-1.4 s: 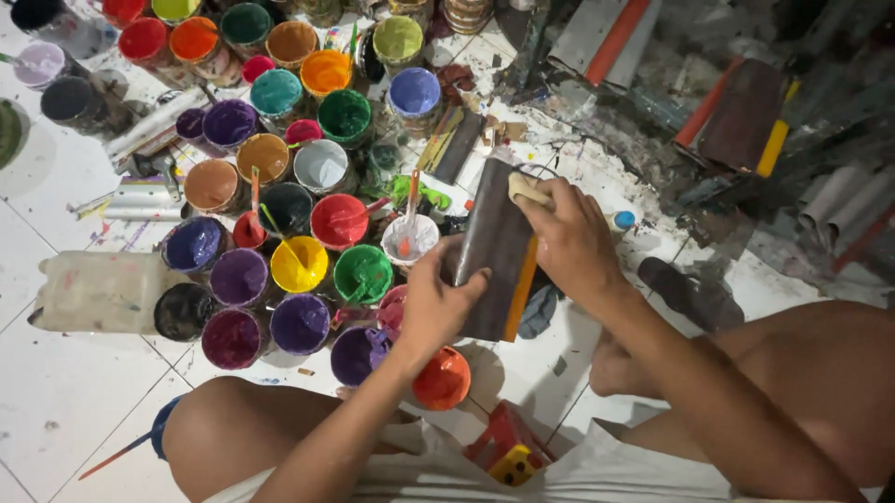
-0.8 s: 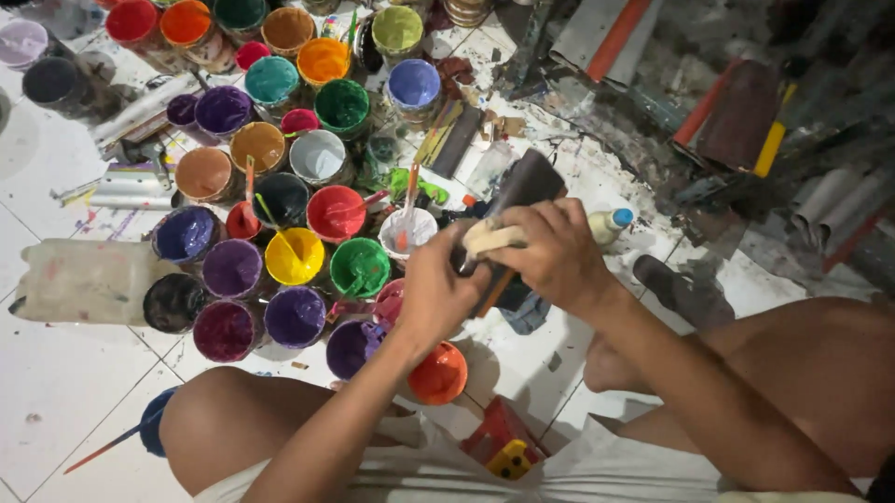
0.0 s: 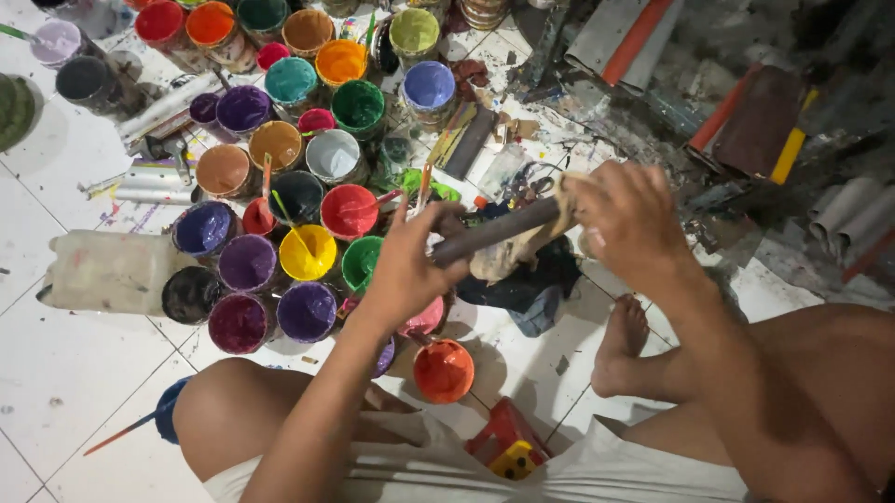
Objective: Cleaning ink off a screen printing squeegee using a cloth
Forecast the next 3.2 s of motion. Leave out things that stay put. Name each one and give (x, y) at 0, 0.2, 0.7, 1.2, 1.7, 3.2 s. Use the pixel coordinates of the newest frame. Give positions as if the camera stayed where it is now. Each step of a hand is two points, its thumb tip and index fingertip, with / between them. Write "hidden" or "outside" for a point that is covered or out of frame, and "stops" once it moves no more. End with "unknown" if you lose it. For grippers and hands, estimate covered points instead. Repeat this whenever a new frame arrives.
dark squeegee with yellow blade: (499, 231) (511, 213) (520, 204) (503, 196) (498, 202) (525, 223)
beige cloth rag: (529, 238) (534, 233) (562, 206) (558, 202) (549, 212) (562, 218)
left hand: (465, 265)/(466, 210) (477, 248)/(469, 222) (483, 255)/(492, 232) (478, 238)/(490, 233) (465, 255)/(484, 233) (455, 251)/(474, 233)
right hand: (583, 207)/(573, 193) (599, 190)/(591, 180) (588, 204)/(572, 188) (561, 232)/(559, 200) (548, 258)/(538, 222) (589, 247)/(573, 196)

